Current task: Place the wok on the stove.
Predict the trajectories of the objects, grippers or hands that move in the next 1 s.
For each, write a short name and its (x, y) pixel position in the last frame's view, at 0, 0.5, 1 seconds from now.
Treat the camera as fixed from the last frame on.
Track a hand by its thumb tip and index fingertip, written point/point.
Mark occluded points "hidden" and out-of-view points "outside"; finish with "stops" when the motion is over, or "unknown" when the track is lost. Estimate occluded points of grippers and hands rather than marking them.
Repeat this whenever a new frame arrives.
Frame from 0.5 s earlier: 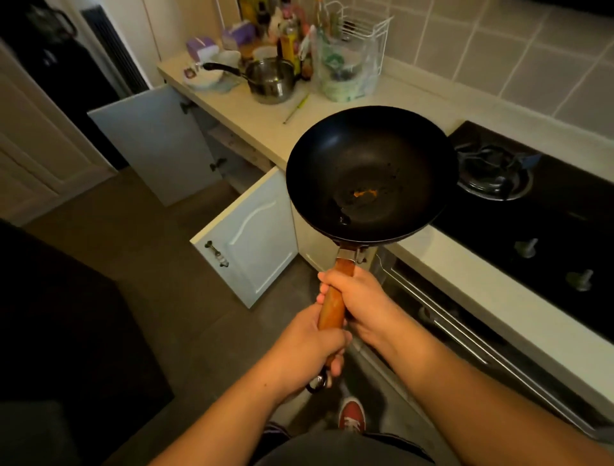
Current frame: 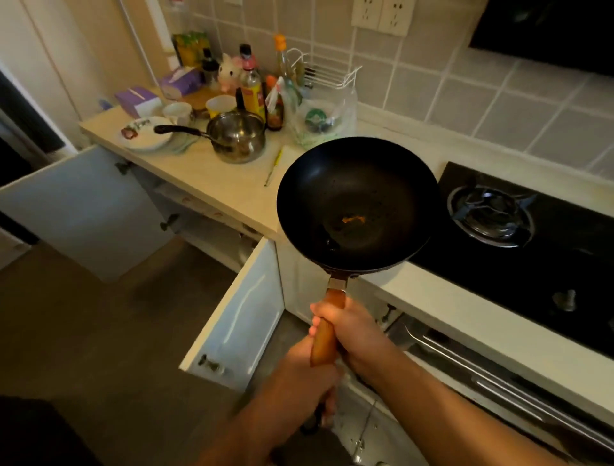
black wok with wooden handle: (357, 208) (364, 172) (381, 155)
left hand: (340, 370)/(338, 363) (323, 285)/(327, 284) (352, 242)/(351, 241)
right hand: (309, 307)/(312, 310) (314, 240)/(312, 244) (338, 210)/(337, 215)

